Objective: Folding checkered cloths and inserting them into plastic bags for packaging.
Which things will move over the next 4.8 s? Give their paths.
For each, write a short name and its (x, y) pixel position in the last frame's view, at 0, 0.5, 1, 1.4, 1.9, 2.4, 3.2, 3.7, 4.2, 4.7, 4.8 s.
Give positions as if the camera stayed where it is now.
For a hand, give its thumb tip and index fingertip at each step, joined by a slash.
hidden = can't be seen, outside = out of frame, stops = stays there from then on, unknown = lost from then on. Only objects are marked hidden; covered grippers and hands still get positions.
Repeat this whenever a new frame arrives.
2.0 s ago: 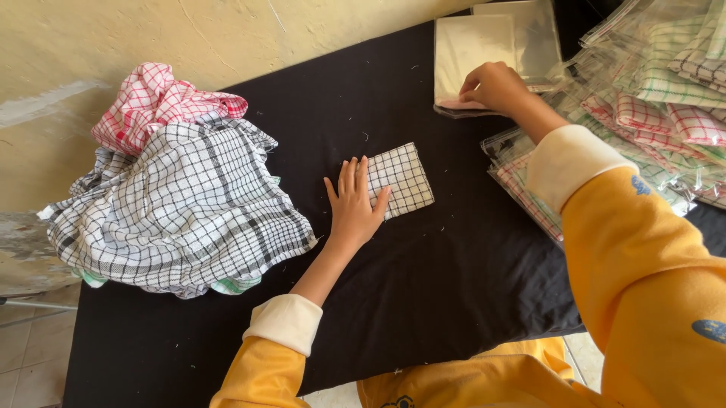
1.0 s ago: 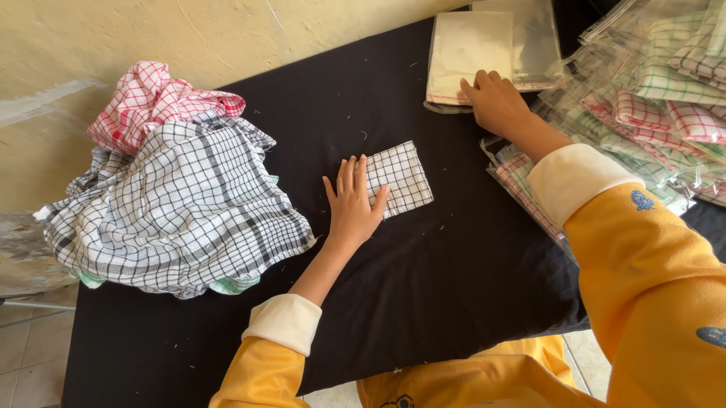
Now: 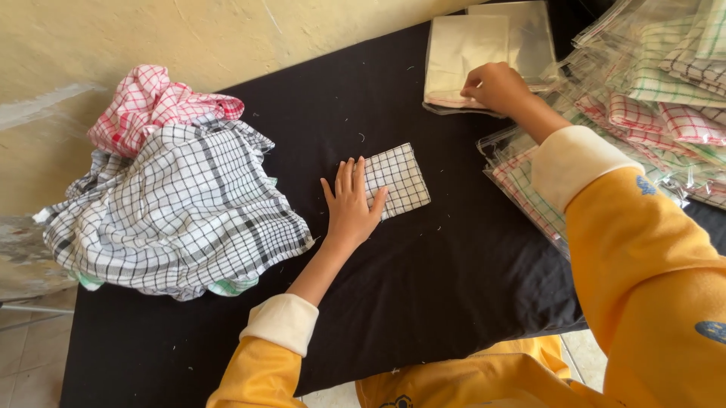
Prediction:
folded black-and-white checkered cloth: (385, 184) (385, 184) (385, 184) (385, 184) (385, 184) (385, 184) (385, 184) (385, 184) (387, 194) (399, 177) (411, 159)
clear plastic bag: (466, 62) (469, 63) (469, 64) (422, 99) (367, 118) (355, 145) (325, 118) (324, 96) (365, 238) (362, 261) (363, 258)
left hand: (386, 189)/(362, 159) (432, 145)/(432, 103) (436, 104)/(435, 107) (374, 103)/(367, 80) (315, 115)/(336, 105) (336, 120)/(335, 123) (299, 99)/(313, 91) (312, 104)/(315, 92) (360, 207)/(365, 196) (369, 221)/(374, 220) (373, 216)/(376, 216)
right hand: (463, 92)/(468, 95) (456, 97)/(457, 102) (453, 111)/(439, 82) (468, 108)/(429, 56) (372, 101)/(369, 84) (376, 146)/(370, 137) (375, 144)/(369, 124) (402, 71)/(372, 106) (370, 190)/(378, 163) (387, 170)/(380, 140) (399, 151)/(391, 120)

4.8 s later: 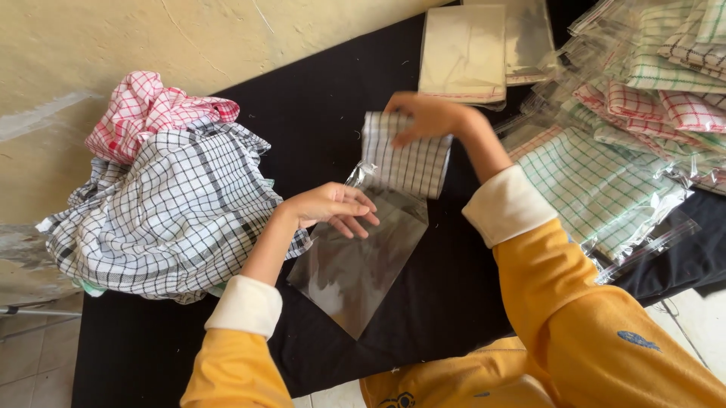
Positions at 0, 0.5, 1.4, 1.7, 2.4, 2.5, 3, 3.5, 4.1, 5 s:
folded black-and-white checkered cloth: (406, 154) (435, 152) (426, 155) (427, 159) (426, 182) (426, 180) (422, 180) (417, 182) (420, 186) (423, 173)
clear plastic bag: (361, 255) (365, 249) (372, 241) (372, 245) (350, 239) (349, 237) (346, 236) (349, 230) (342, 235) (344, 159)
left hand: (369, 213)/(374, 212) (376, 219)/(379, 211) (372, 209)/(382, 194) (372, 207)/(380, 193) (376, 197)/(380, 193) (375, 195)/(380, 188) (372, 192)/(379, 175) (378, 189)/(379, 176) (368, 191)/(372, 169) (375, 165)/(368, 167)
right hand: (394, 146)/(386, 114) (422, 141)/(398, 110) (417, 144)/(390, 118) (417, 150)/(390, 124) (395, 173)/(386, 161) (395, 176)/(385, 164) (387, 169)/(380, 156) (384, 174)/(374, 156) (385, 176)/(379, 164) (395, 149)/(402, 142)

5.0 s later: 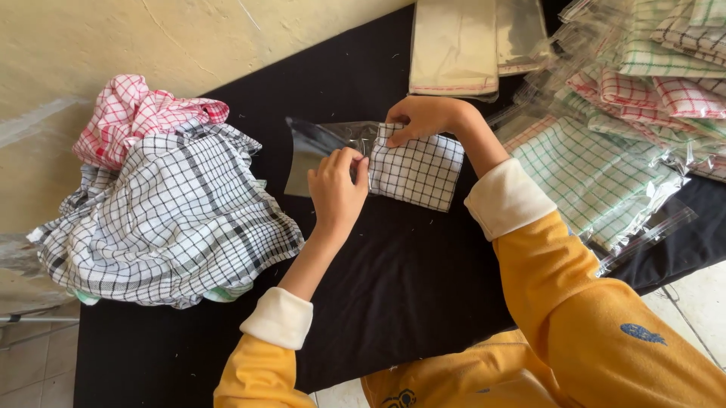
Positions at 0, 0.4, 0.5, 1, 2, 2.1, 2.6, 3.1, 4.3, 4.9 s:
folded black-and-white checkered cloth: (415, 168) (411, 167) (410, 165) (384, 135) (353, 153) (347, 148) (346, 145) (315, 136) (306, 143) (314, 132)
clear plastic bag: (335, 156) (330, 143) (332, 137) (324, 100) (336, 127) (331, 123) (326, 124) (300, 121) (304, 140) (324, 148)
left hand: (366, 162)/(359, 163) (369, 157)/(368, 159) (374, 158)/(372, 157) (343, 144)/(321, 137) (332, 150)/(333, 152) (326, 150)/(329, 152) (323, 154)/(333, 158) (275, 150)/(314, 148) (277, 149)/(294, 142) (308, 144)/(334, 133)
right hand: (386, 145)/(393, 137) (387, 148)/(392, 136) (385, 145)/(390, 135) (357, 105)/(366, 104) (359, 125)/(370, 113) (357, 140)/(361, 113) (370, 154)/(355, 122) (349, 144)/(329, 136) (331, 185)/(296, 158) (348, 177)/(305, 146)

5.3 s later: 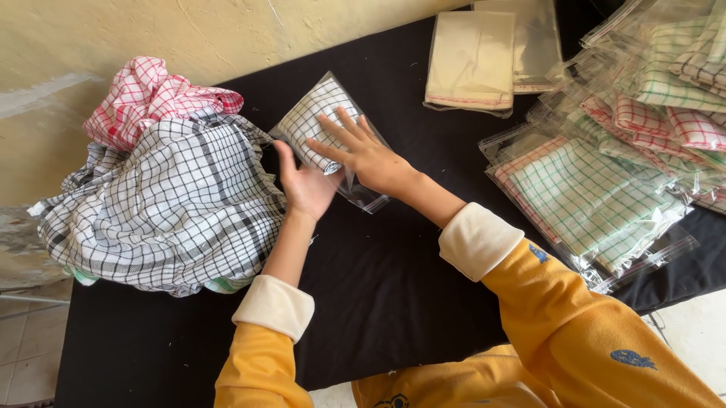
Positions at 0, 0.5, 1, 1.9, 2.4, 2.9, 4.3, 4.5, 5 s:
folded black-and-white checkered cloth: (320, 125) (320, 133) (318, 137) (364, 163) (344, 161) (344, 161) (332, 150) stops
clear plastic bag: (335, 139) (331, 143) (327, 146) (374, 179) (351, 179) (351, 179) (341, 162) stops
left hand: (275, 140)/(317, 127) (297, 138)/(310, 130) (302, 142)/(310, 140) (345, 163)/(330, 150) (339, 158)/(315, 125) (342, 172)/(331, 139) (323, 163)/(319, 141) stops
right hand: (358, 156)/(312, 145) (356, 160)/(316, 157) (364, 182)/(321, 155) (408, 169)/(387, 109) (377, 133)/(366, 106) (342, 174)/(345, 136) (348, 218)/(344, 212) (343, 213)/(339, 208) (354, 217)/(336, 209)

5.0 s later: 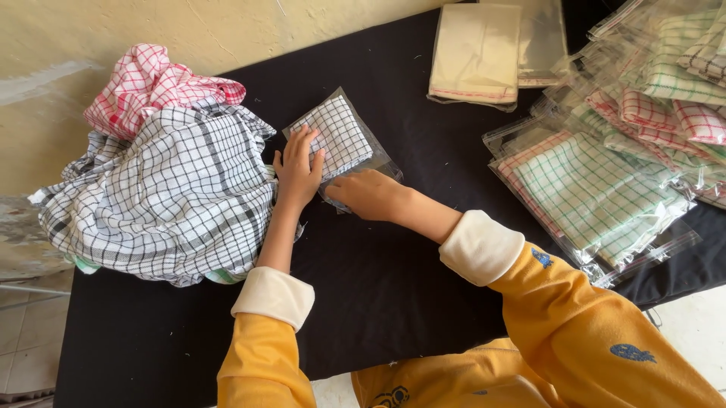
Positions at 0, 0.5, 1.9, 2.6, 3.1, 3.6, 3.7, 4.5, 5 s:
folded black-and-white checkered cloth: (331, 138) (330, 139) (338, 141) (359, 148) (365, 145) (366, 134) (358, 136) (471, 99) (586, 175)
clear plastic bag: (341, 150) (341, 151) (347, 152) (368, 162) (372, 160) (377, 150) (367, 153) (482, 124) (605, 200)
left hand: (323, 150)/(318, 132) (323, 151)/(318, 132) (334, 152)/(328, 131) (362, 156)/(342, 129) (328, 134)/(327, 125) (335, 144)/(329, 146) (334, 140)/(330, 144) (373, 130)/(371, 118) (404, 167)/(405, 153)
right hand: (355, 207)/(337, 199) (349, 209)/(332, 205) (330, 218)/(334, 216) (358, 152)/(359, 122) (372, 126)/(365, 113) (382, 115)/(393, 121) (380, 114)/(387, 116) (513, 104)/(507, 24) (633, 201)/(620, 149)

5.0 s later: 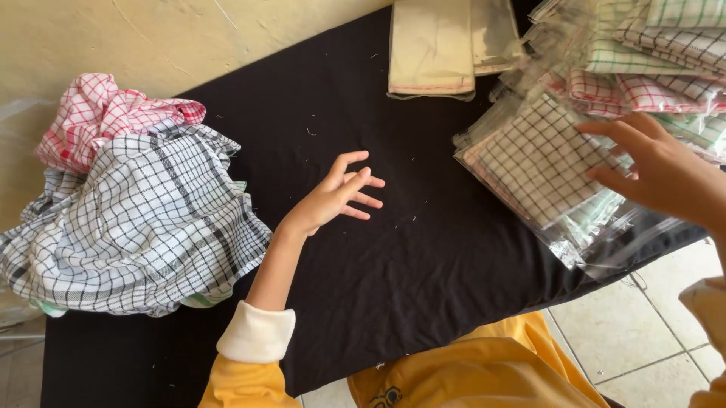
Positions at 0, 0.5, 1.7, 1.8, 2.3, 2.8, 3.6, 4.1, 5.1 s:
folded black-and-white checkered cloth: (544, 159) (561, 173) stops
clear plastic bag: (564, 181) (581, 191) stops
black-and-white checkered cloth with dark stripes: (142, 222) (142, 222) (135, 230) (135, 231) (163, 215) (307, 203) (348, 186) (339, 185) (327, 182)
left hand: (367, 171)/(369, 156) (370, 177)/(376, 168) (190, 175)/(180, 166) (192, 170)/(184, 167) (279, 145)/(286, 144) (330, 171)/(308, 157) (336, 212)/(337, 210) (323, 167)/(325, 163) (295, 194)/(280, 181)
right hand: (594, 178)/(576, 129) (591, 164)/(587, 136) (391, 272)/(378, 231) (391, 272)/(377, 231) (354, 225)/(350, 184) (403, 105)/(404, 94) (380, 208)/(373, 188) (374, 167)/(367, 159) (402, 154)/(400, 136)

